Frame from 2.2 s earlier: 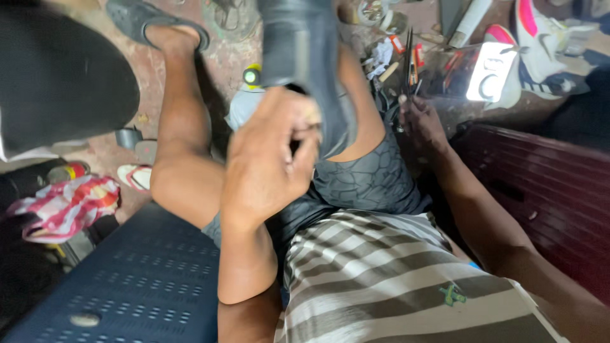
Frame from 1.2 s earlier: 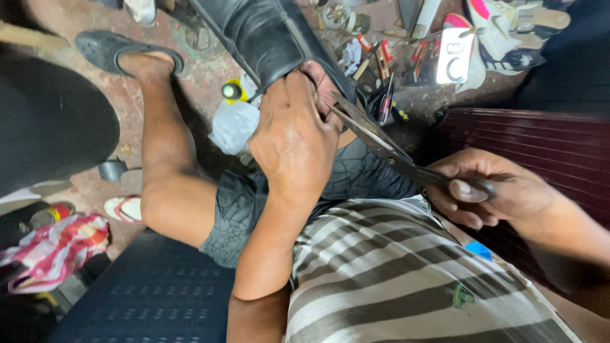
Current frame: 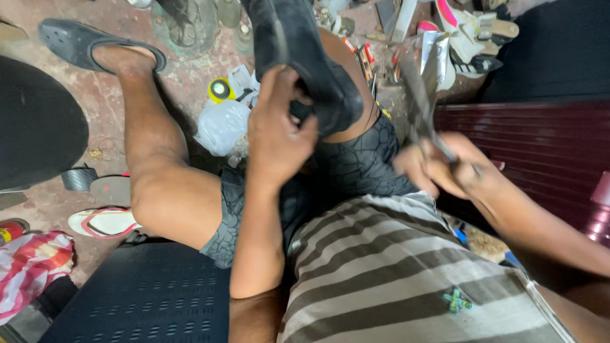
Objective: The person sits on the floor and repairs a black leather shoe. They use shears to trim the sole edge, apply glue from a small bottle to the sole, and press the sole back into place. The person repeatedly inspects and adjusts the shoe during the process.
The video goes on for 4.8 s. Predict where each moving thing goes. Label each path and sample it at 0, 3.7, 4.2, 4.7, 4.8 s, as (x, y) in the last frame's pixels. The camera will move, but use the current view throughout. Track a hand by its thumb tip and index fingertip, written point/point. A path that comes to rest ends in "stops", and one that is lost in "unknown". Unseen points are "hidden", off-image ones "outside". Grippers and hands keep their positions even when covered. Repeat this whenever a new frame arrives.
black leather shoe with pink insole: (300, 57) hidden hidden (315, 11) (344, 13)
large metal shears: (424, 119) hidden hidden hidden outside
left hand: (308, 113)/(293, 72) (153, 76)/(152, 72) (225, 82)/(213, 70) (168, 87)/(187, 84) (210, 94)/(220, 81)

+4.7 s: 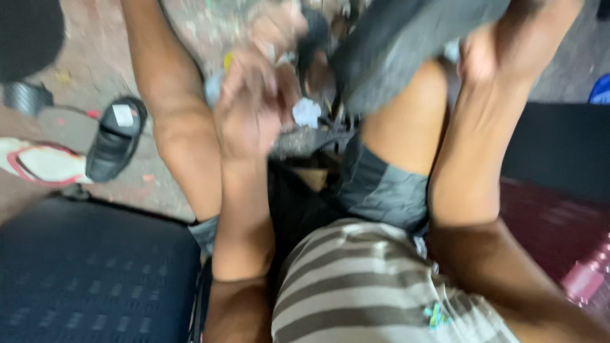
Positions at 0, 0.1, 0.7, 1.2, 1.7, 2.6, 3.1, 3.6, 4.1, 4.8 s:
black leather shoe with pink insole: (410, 48) (439, 63) (497, 84) (510, 42) (471, 31) (479, 27) (463, 30) (501, 30) (313, 26) (280, 22)
large metal shears: hidden (538, 40) (502, 64) (463, 68) (343, 160) (336, 146) (335, 149) (377, 133) (366, 95) (386, 111)
left hand: (260, 71)/(275, 73) (321, 103)/(330, 91) (446, 150)/(428, 131) (470, 127)/(461, 123) (441, 108)/(440, 101) (454, 111)/(440, 111) (443, 116)/(428, 118) (478, 103)/(463, 36) (306, 89)/(271, 43) (287, 66)/(275, 41)
right hand: outside (553, 1)/(533, 2) (563, 40)/(558, 27) (516, 97)/(514, 98) (488, 206)/(450, 211) (504, 180)/(463, 190) (505, 174)/(466, 188) (522, 181)/(485, 185) (386, 105)/(386, 120) (350, 117)/(351, 122)

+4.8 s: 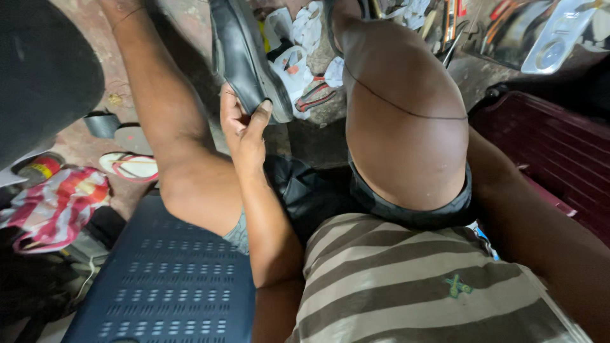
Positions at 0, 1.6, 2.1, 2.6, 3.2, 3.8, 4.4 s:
black leather shoe with pink insole: (246, 57) (279, 43) (271, 39) (233, 63) (183, 107) (189, 88) (172, 113)
large metal shears: (452, 50) (421, 77) stops
orange lighter: outside outside outside outside (269, 127) (239, 66) (243, 88)
left hand: (265, 106)/(246, 80) (280, 75)/(275, 69) (280, 80)/(267, 65) (228, 118)/(232, 91) (201, 131)/(182, 93) (186, 125)/(169, 103) (225, 124)/(219, 109)
right hand: (387, 89)/(390, 93) outside outside outside (248, 159)/(238, 96) (239, 106)/(229, 67) (251, 125)/(194, 84)

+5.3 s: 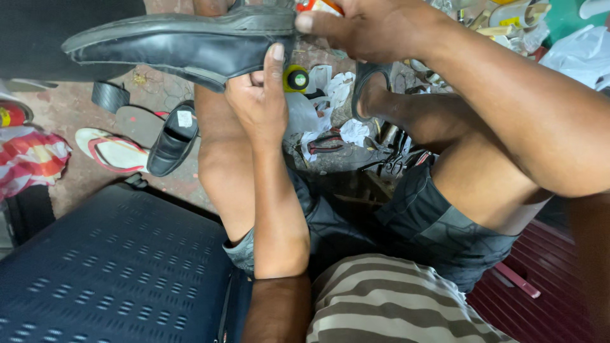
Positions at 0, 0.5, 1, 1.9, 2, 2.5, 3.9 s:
black leather shoe with pink insole: (186, 46) (177, 49) (180, 58) (189, 68) stops
orange lighter: (319, 7) (322, 12) (287, 15) (290, 30) stops
left hand: (278, 48)/(274, 53) (284, 46)/(277, 50) (285, 47)/(273, 52) (294, 49)/(281, 42) (294, 48)/(283, 42) (296, 47)/(288, 44) (295, 51)/(283, 46)
right hand: (307, 27)/(330, 34) (299, 34)/(329, 42) (293, 13)/(287, 23) (305, 17)/(311, 42) (301, 16)/(311, 41) (304, 16)/(317, 42) (301, 38)/(320, 39)

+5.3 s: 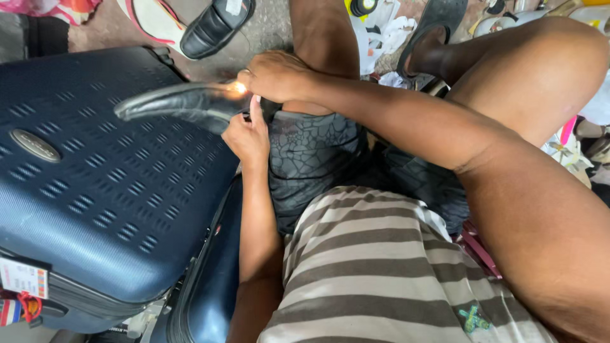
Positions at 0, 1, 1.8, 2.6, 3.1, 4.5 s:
black leather shoe with pink insole: (186, 103) (186, 106) (201, 39) outside outside outside
orange lighter: (248, 78) (241, 81) (309, 11) hidden hidden hidden
left hand: (257, 100)/(253, 116) (256, 100)/(248, 104) (297, 82)/(285, 81) (271, 89)/(255, 63) outside outside
right hand: (243, 79)/(260, 87) (246, 77)/(263, 90) (288, 58)/(306, 31) outside outside (430, 10)/(389, 24)

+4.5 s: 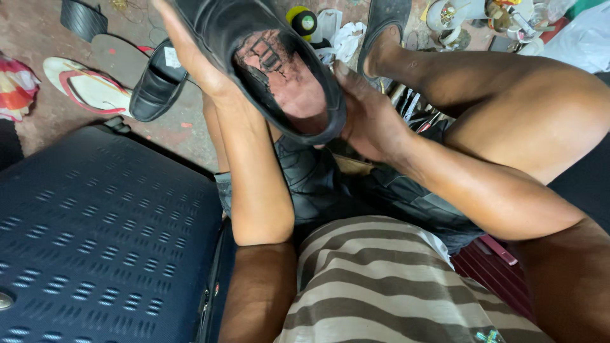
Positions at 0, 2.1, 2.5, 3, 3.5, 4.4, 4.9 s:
black leather shoe with pink insole: (262, 57) hidden hidden hidden hidden hidden outside
orange lighter: hidden hidden (328, 36) (349, 59) (365, 78) hidden hidden
black loafer with white label: (159, 81) (159, 81) (159, 81) (159, 81) (159, 81) (165, 88) (170, 52)
left hand: (163, 9)/outside outside outside outside outside (200, 61)/(205, 72) (146, 81)/(168, 110)

